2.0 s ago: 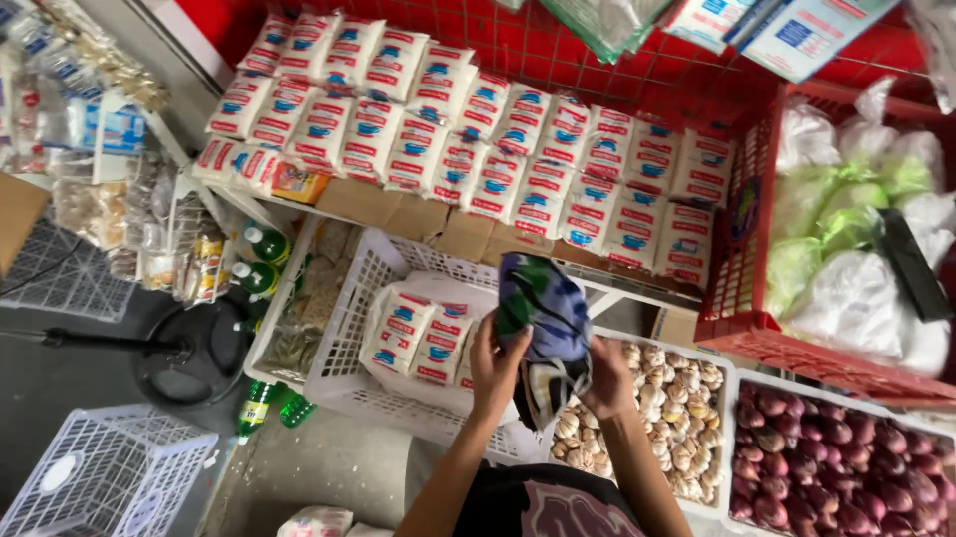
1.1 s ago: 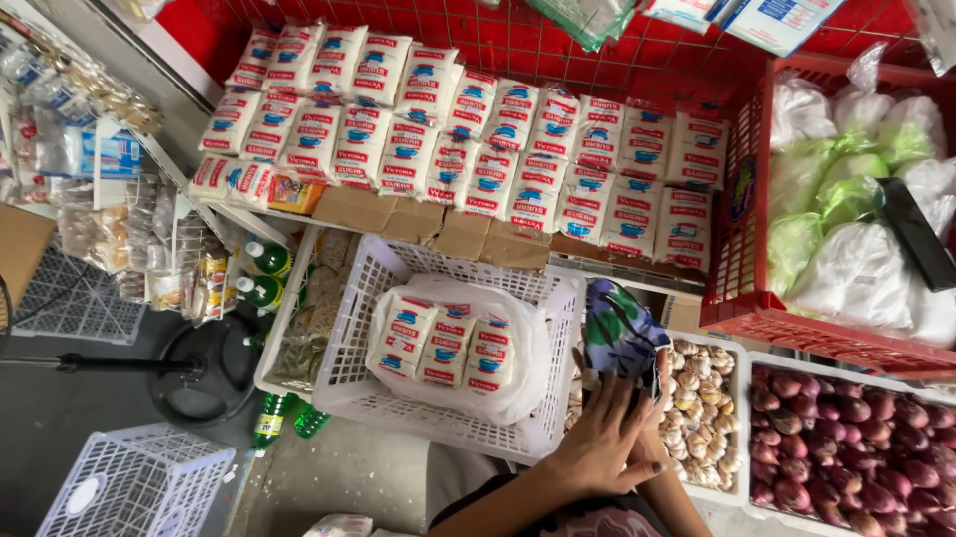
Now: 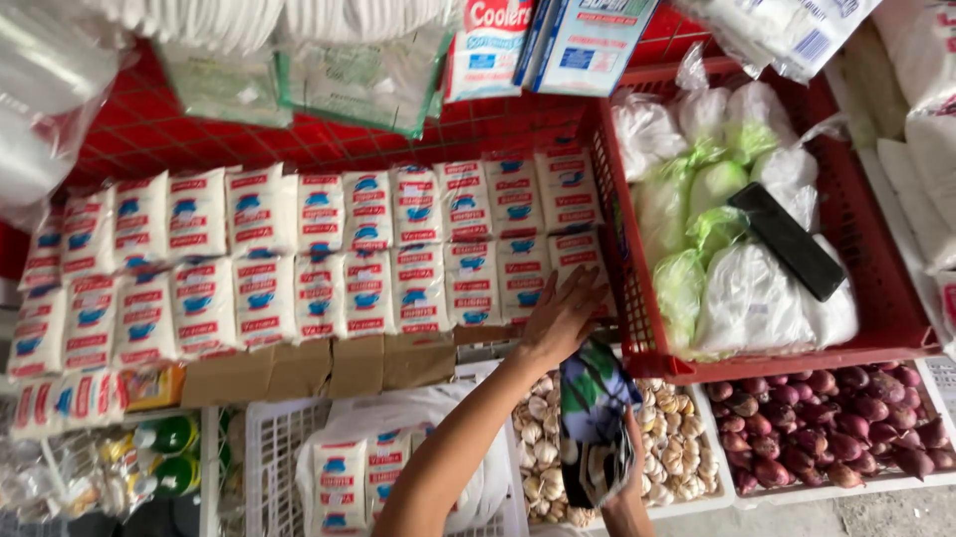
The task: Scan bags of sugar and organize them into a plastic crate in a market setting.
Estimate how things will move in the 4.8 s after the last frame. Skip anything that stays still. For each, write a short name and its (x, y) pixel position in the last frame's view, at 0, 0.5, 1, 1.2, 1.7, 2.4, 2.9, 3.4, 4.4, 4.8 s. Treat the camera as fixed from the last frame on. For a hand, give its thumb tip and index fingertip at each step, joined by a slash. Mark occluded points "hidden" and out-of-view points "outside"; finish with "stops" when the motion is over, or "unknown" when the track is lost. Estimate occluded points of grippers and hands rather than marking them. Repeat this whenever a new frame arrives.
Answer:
blue, green and black patterned cloth: (597, 418) (613, 421) (597, 358) (596, 371) (632, 378) (520, 478) (579, 470) (650, 486) outside (635, 530)
white Victoria sugar bag: (578, 268) (584, 277) (582, 263) (576, 264) (526, 352) (507, 431) (530, 454) (580, 488) (615, 495) (607, 466)
left hand: (594, 326)/(602, 290) (607, 320)/(616, 274) (575, 267)/(607, 261) (555, 271)/(580, 253) (454, 372)/(504, 333) (482, 475)/(510, 435) (475, 508)/(516, 461) outside/(585, 493) (556, 462)/(566, 447) (588, 533)/(564, 460)
right hand: (628, 415)/(604, 399) (634, 394)/(611, 377) (637, 366)/(607, 345) (646, 381)/(622, 362) (620, 425)/(624, 394) (500, 514)/(500, 453) (587, 439)/(571, 429) (682, 460)/(630, 460) (689, 523)/(609, 496) (667, 501)/(607, 475)

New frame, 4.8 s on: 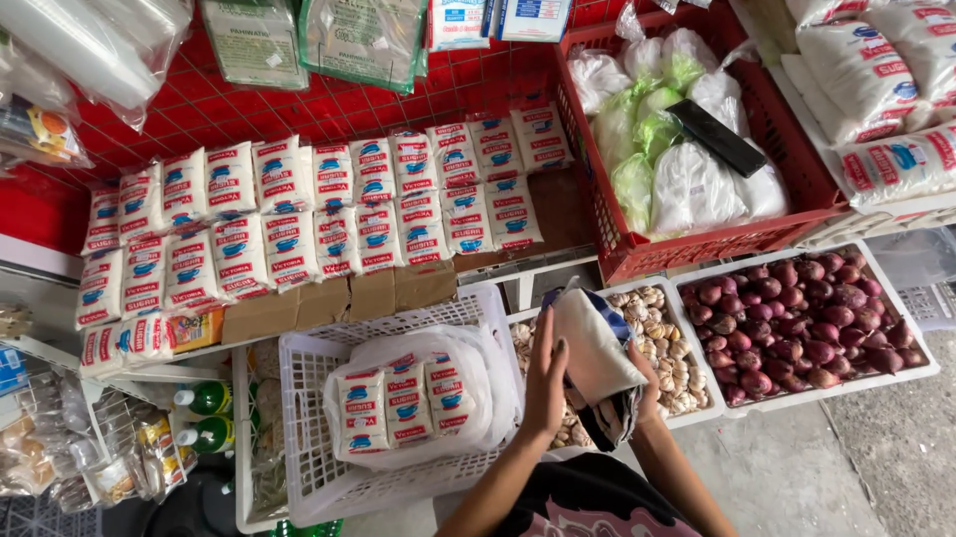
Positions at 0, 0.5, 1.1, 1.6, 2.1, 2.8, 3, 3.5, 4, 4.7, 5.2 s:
blue, green and black patterned cloth: (609, 373) (545, 368) (627, 351) (522, 326) (528, 299) (411, 290) stops
white Victoria sugar bag: (592, 351) (539, 323) (524, 340) (521, 352) (483, 345) (403, 368) (398, 365) (415, 378) (410, 424) (426, 406) (443, 393)
left hand: (563, 345)/(545, 307) (515, 335)/(543, 306) (479, 321)/(518, 279) (502, 338)/(528, 317) (445, 337)/(483, 312) (362, 372)/(387, 335) (361, 376)/(386, 337) (384, 384)/(408, 358) (379, 431)/(398, 403) (414, 404)/(413, 400) (433, 398)/(414, 386)
right hand: (634, 347)/(587, 342) (552, 425)/(532, 386) (620, 382)/(618, 346) (525, 393)/(510, 344) (519, 300)/(510, 269) (418, 317)/(390, 300) (417, 320)/(393, 299) (433, 366)/(425, 335) (430, 385)/(423, 380) (443, 388)/(435, 396) (459, 400)/(463, 384)

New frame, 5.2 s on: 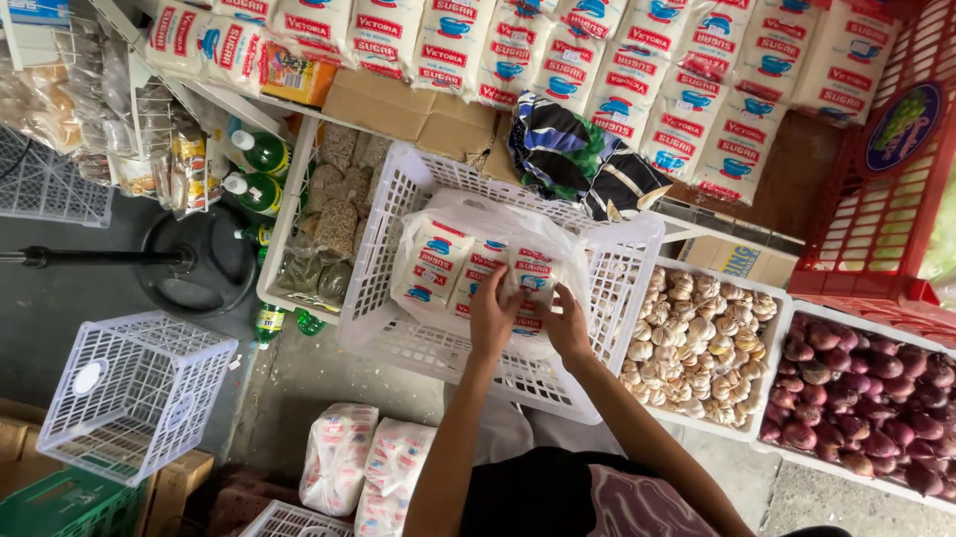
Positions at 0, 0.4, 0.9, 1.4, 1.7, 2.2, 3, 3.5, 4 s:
left hand: (521, 291)/(504, 266) (511, 301)/(494, 279) (510, 308)/(491, 304) (508, 309)/(491, 307) (511, 308)/(492, 308) (512, 309)/(487, 306) (544, 239)/(538, 220) (544, 119)/(510, 110) (589, 115)/(568, 106)
right hand: (538, 302)/(546, 284) (533, 313)/(554, 284) (522, 329)/(565, 280) (520, 327)/(548, 281) (516, 312)/(535, 271) (527, 317)/(537, 277) (607, 199)/(620, 159) (590, 165)/(597, 124) (592, 169)/(605, 126)

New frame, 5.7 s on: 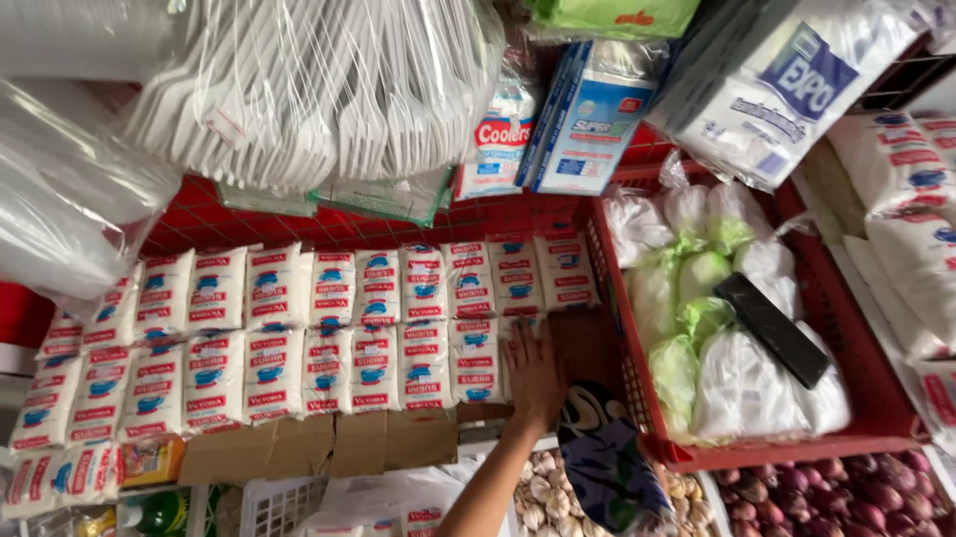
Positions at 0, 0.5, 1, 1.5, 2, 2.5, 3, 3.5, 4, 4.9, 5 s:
blue, green and black patterned cloth: (609, 459) (604, 506) outside outside outside outside outside outside outside outside outside
white Victoria sugar bag: (523, 355) (528, 349) (510, 382) (513, 487) outside outside outside outside outside outside outside
left hand: (566, 355)/(542, 318) (548, 347)/(521, 313) (477, 374)/(482, 351) (460, 491)/(502, 472) outside outside outside outside outside outside outside

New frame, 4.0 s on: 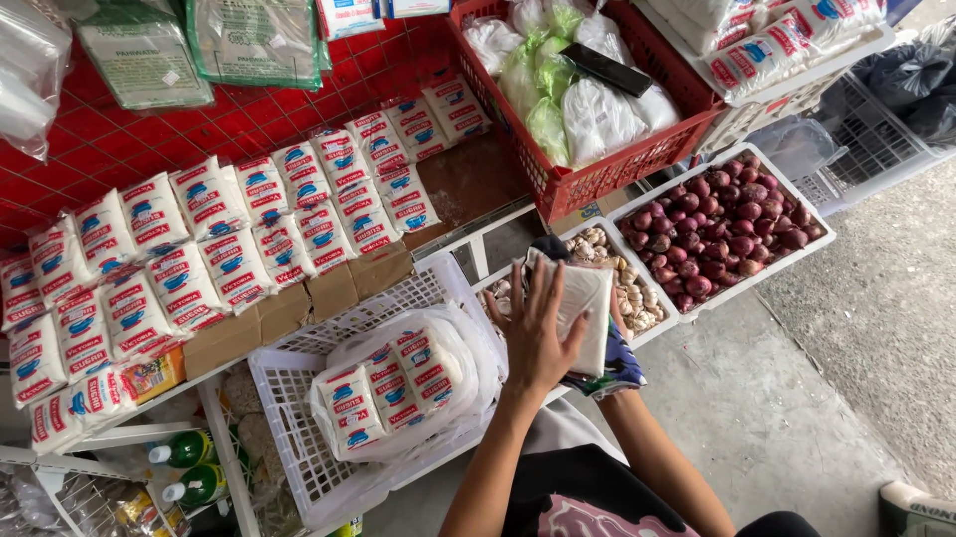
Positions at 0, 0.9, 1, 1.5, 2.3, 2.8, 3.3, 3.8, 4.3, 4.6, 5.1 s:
blue, green and black patterned cloth: (609, 355) (511, 327) (501, 335) (521, 344) (542, 299) (420, 275) (388, 277) (394, 283) stops
white Victoria sugar bag: (574, 313) (500, 295) (499, 294) (499, 294) (463, 333) (370, 363) (339, 382) (342, 370) (385, 402) (367, 410) (348, 410)
left hand: (585, 310)/(557, 261) (484, 307)/(510, 281) (473, 313)/(503, 289) (451, 288)/(509, 268) (433, 337)/(463, 312) (367, 388)/(377, 357) (349, 416)/(355, 383) (357, 398)/(370, 358) (393, 409)/(394, 397) (396, 428)/(377, 420) (393, 422)/(366, 411)
right hand: (615, 289)/(569, 275) (502, 330)/(491, 282) (496, 355)/(478, 314) (551, 374)/(510, 362) (540, 303)/(508, 275) (413, 286)/(370, 288) (380, 298)/(347, 309) (388, 343)/(380, 323) (410, 384)/(409, 367) (402, 394)/(401, 364) (390, 391)/(389, 357)

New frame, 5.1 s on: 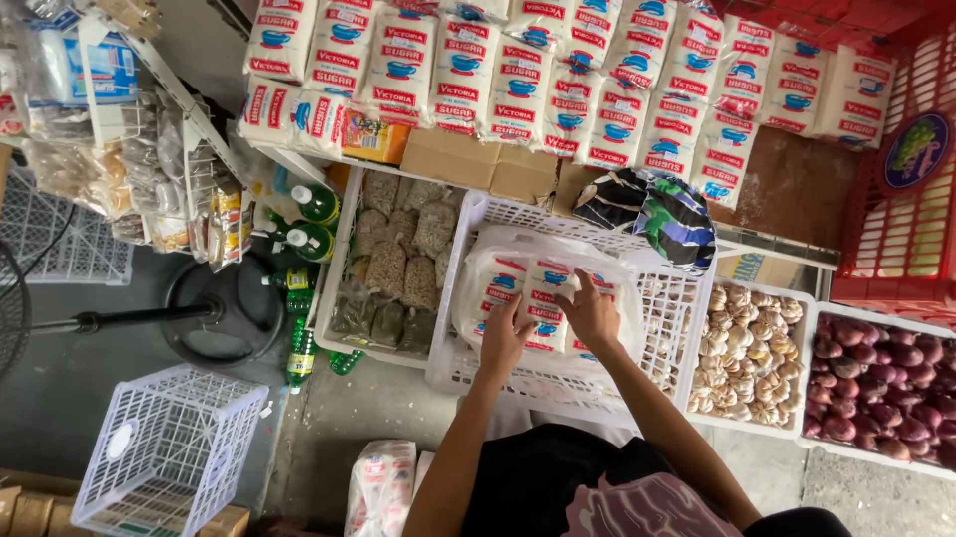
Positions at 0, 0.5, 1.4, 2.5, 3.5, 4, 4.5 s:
blue, green and black patterned cloth: (651, 213) (651, 213) (651, 213) (707, 181) (771, 218) (804, 225) (786, 311)
white Victoria sugar bag: (548, 304) (550, 295) (572, 290) (609, 310) hidden hidden hidden
white Victoria sugar bag: (721, 161) (721, 161) (721, 161) (721, 161) (728, 144) (740, 178) (781, 274)
left hand: (537, 323)/(519, 293) (543, 329)/(544, 292) (570, 331)/(575, 285) (731, 184)/(729, 177) (809, 124)/(810, 74) (814, 152)/(813, 107) (801, 296)/(834, 263)
right hand: (558, 298)/(578, 267) (560, 307)/(577, 271) (600, 322)/(612, 288) (716, 228)/(729, 203) (778, 239)/(792, 231) (806, 256)/(831, 240) (784, 355)/(813, 319)

